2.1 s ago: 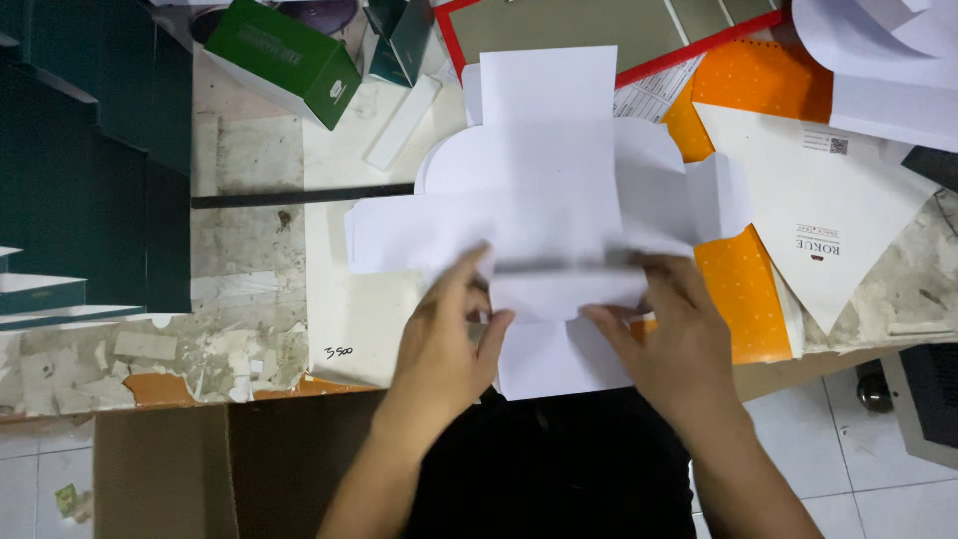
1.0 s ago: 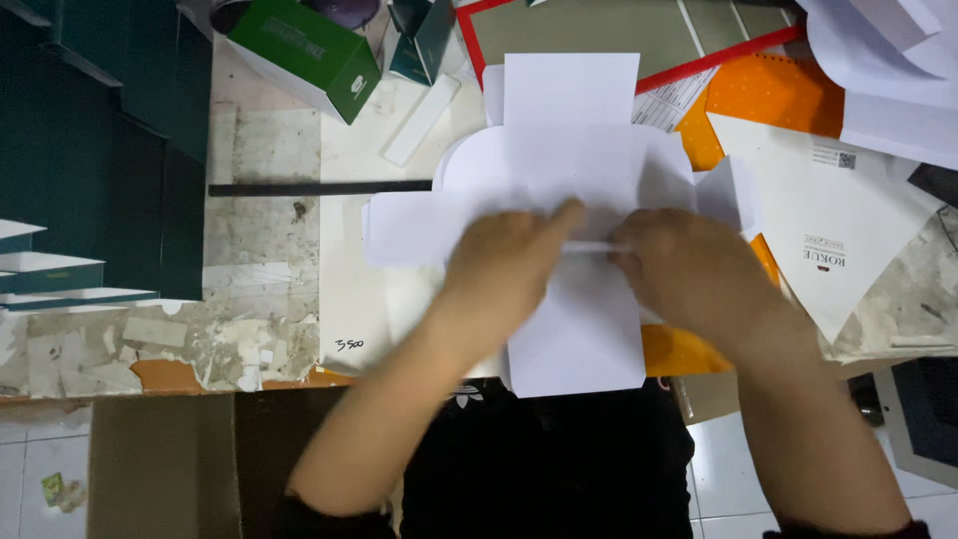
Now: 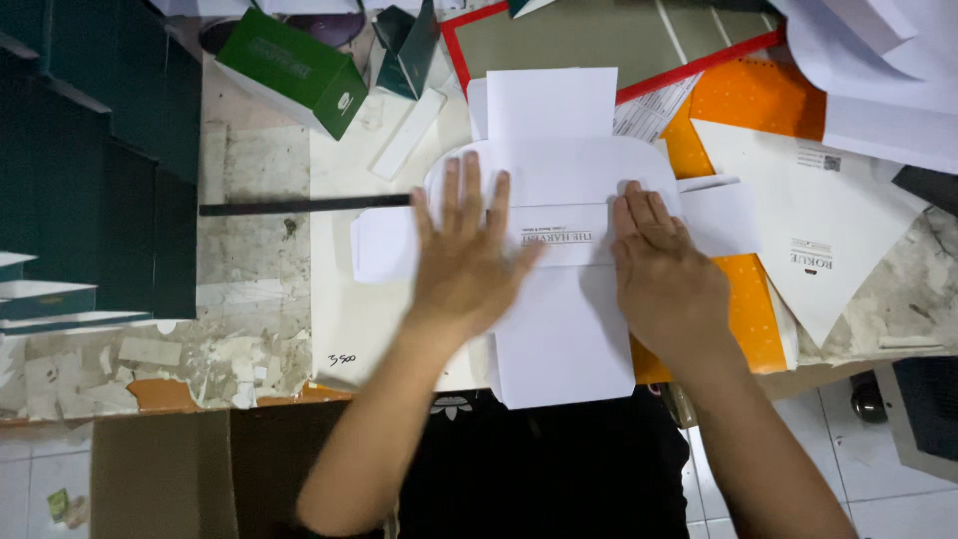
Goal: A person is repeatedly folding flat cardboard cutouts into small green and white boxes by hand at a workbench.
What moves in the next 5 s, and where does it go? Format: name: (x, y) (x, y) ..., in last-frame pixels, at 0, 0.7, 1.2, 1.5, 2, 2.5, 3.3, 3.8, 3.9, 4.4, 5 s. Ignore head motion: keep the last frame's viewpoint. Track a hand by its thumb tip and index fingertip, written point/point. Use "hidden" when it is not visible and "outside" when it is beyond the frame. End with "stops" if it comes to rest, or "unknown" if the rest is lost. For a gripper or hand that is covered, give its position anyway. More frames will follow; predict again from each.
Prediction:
green and white cardboard box blank: (551, 202) (554, 198) (552, 203) (528, 219) (546, 225) (564, 209) (559, 201) (564, 193) stops
left hand: (546, 235)/(501, 175) (541, 287)/(505, 209) (533, 279)/(503, 210) (320, 316)/(314, 221) (527, 337)/(539, 334) (544, 318)/(530, 253) (532, 291)/(572, 242) (536, 241)/(538, 189) (536, 239)/(537, 185) (531, 240)/(543, 196) (550, 249)/(557, 205)
right hand: (617, 244)/(620, 198) (525, 282)/(517, 228) (597, 246)/(602, 206) (610, 253)/(607, 242) (594, 357)/(571, 345) (579, 328)/(629, 302) (595, 314)/(592, 233) (596, 239)/(597, 199) (588, 243)/(593, 192) (594, 264)/(588, 218) (602, 275)/(586, 237)

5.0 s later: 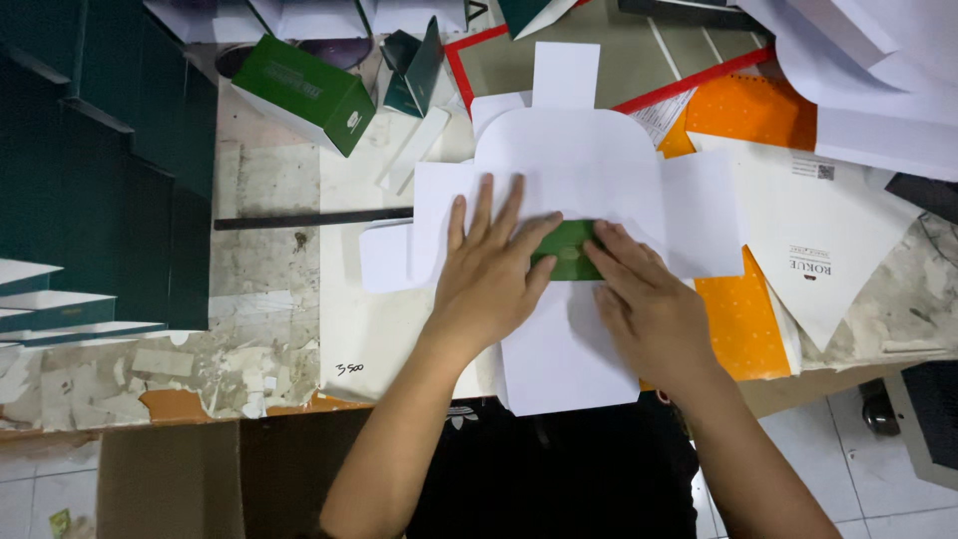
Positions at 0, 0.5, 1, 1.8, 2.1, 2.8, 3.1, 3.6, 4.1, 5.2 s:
green and white cardboard box blank: (569, 202) (589, 236) (557, 270) (564, 299) (570, 298) (561, 300) (552, 292) (557, 314) stops
left hand: (553, 257)/(559, 215) (658, 368)/(674, 345) (430, 306)/(450, 292) (358, 350)/(373, 343) (411, 352)/(437, 296) (484, 316)/(483, 249) (475, 313)/(475, 241) (499, 310)/(494, 251) (491, 320)/(480, 246) (497, 254)/(515, 270)
right hand: (603, 282)/(588, 245) (665, 312)/(693, 267) (662, 332)/(685, 282) (668, 352)/(724, 267) (670, 354)/(724, 289) (649, 334)/(643, 266) (639, 304)/(656, 235) (629, 286)/(626, 258) (609, 325)/(616, 307) (624, 262)/(621, 266)

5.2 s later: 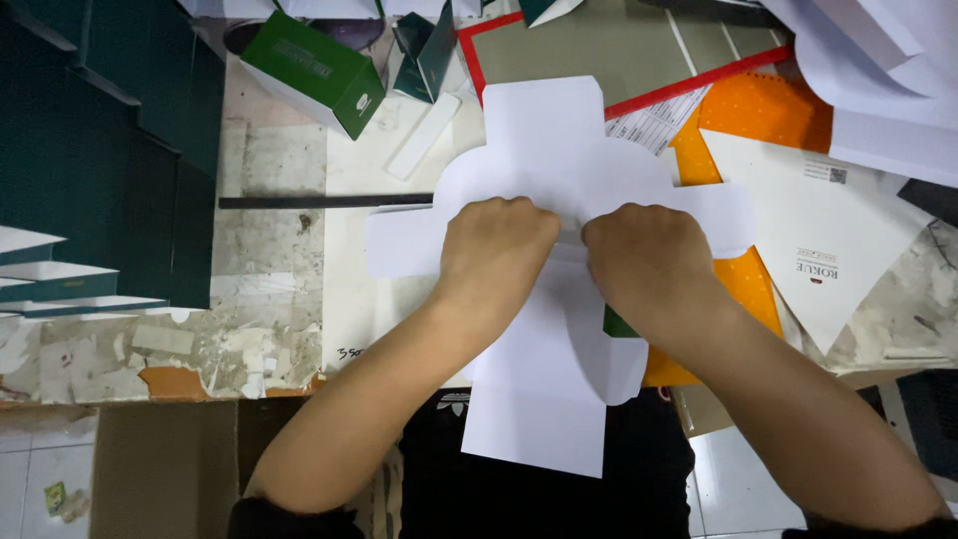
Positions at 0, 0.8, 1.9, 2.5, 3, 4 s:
green and white cardboard box blank: (557, 307) (562, 306) (591, 261) (562, 279) (568, 318) (566, 323)
left hand: (503, 245)/(520, 261) (512, 243)/(531, 258) (485, 296)/(480, 282) (485, 291)/(494, 274) (508, 277)/(512, 267) (505, 386)/(502, 271)
right hand: (630, 258)/(627, 262) (624, 257)/(627, 265) (674, 304)/(697, 246) (638, 309)/(626, 293) (618, 289)/(624, 289) (624, 326)/(607, 279)

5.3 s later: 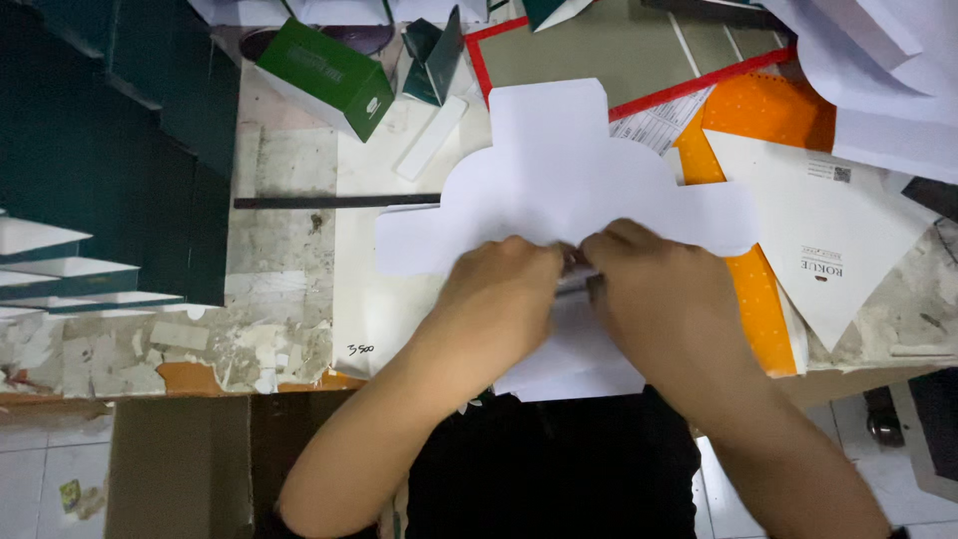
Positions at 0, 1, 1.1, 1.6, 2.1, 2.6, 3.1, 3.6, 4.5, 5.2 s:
green and white cardboard box blank: (573, 284) (587, 262) (602, 288) (592, 261) (592, 293) (589, 309) (592, 318) (588, 318) (603, 283) (587, 310)
left hand: (526, 294)/(550, 282) (551, 270)/(483, 228) (581, 291)/(503, 273) (536, 277)/(524, 237) (557, 248)/(581, 192) (572, 224)/(603, 190) (568, 242)/(611, 180) (562, 244)/(633, 165) (562, 312)/(521, 203) (517, 332)/(548, 248)
right hand: (613, 263)/(599, 267) (611, 263)/(615, 284) (643, 264)/(626, 201) (607, 269)/(613, 238) (620, 270)/(632, 205) (603, 272)/(634, 202) (611, 281)/(611, 214) (603, 281)/(605, 230) (629, 263)/(654, 208) (626, 263)/(593, 220)

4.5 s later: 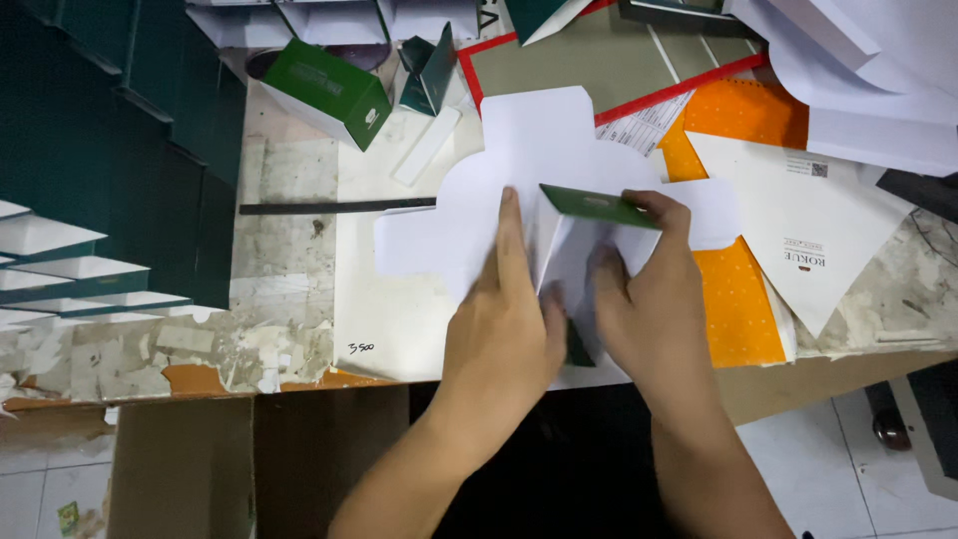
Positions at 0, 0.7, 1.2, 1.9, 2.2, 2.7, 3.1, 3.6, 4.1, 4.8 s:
green and white cardboard box blank: (587, 269) (574, 297) (462, 223) (590, 271) (580, 280) (579, 319) (581, 333) (576, 337) (573, 337) (558, 304)
left hand: (550, 299)/(506, 195) (508, 323)/(535, 240) (453, 256)/(372, 263) (547, 296)/(542, 211) (561, 266)/(534, 197) (548, 268)/(557, 258) (559, 259)/(591, 197) (539, 263)/(606, 168) (538, 276)/(594, 184) (520, 289)/(518, 223)
right hand: (611, 250)/(632, 198) (609, 251)/(576, 211) (593, 311)/(647, 218) (609, 263)/(628, 190) (612, 252)/(617, 215) (589, 271)/(593, 242) (589, 289)/(599, 270) (585, 286)/(594, 289) (582, 289)/(595, 277) (573, 264)/(558, 217)

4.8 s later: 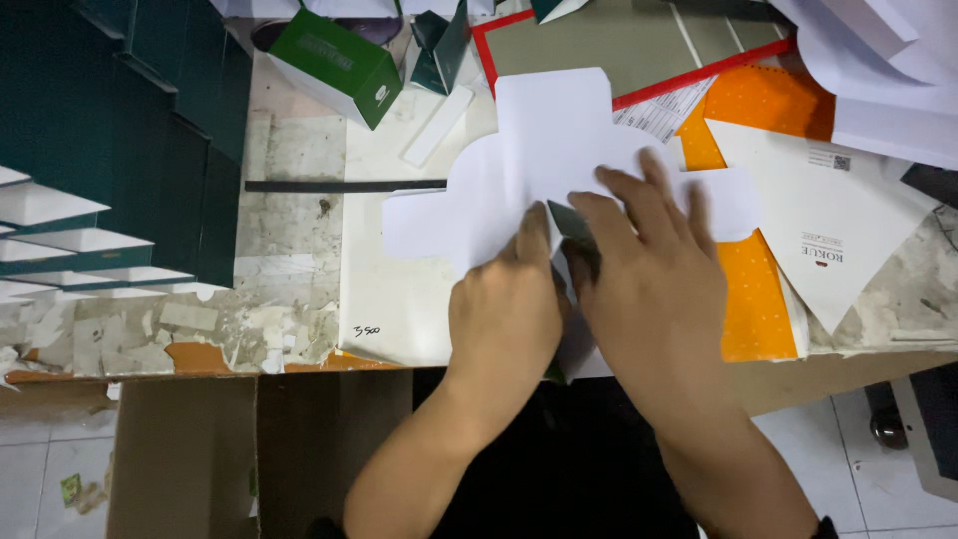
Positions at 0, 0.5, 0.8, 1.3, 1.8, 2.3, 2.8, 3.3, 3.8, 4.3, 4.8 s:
green and white cardboard box blank: (572, 292) (578, 305) (552, 333) (543, 317) (136, 472) hidden hidden hidden hidden hidden hidden
green and white cardboard box blank: (563, 187) (563, 187) (563, 187) (563, 187) (568, 216) (566, 217) (570, 216) (566, 209) (566, 209) (562, 188) (559, 180)
left hand: (532, 276)/(533, 207) (530, 286)/(541, 217) (566, 284)/(561, 203) (475, 266)/(556, 227) (140, 439)/(86, 424) (515, 362)/(529, 312) (497, 330)/(534, 305) (512, 304)/(546, 263) (540, 288)/(548, 258) (524, 264)/(550, 205) (518, 217)/(527, 171)
right hand: (589, 251)/(578, 202) (603, 248)/(578, 216) (622, 292)/(563, 234) (542, 313)/(502, 265) (605, 396)/(576, 324) (622, 353)/(599, 315) (643, 348)/(603, 307) (615, 288)/(592, 254) (589, 292)/(595, 249) (608, 243)/(609, 240) (599, 209)/(601, 163)

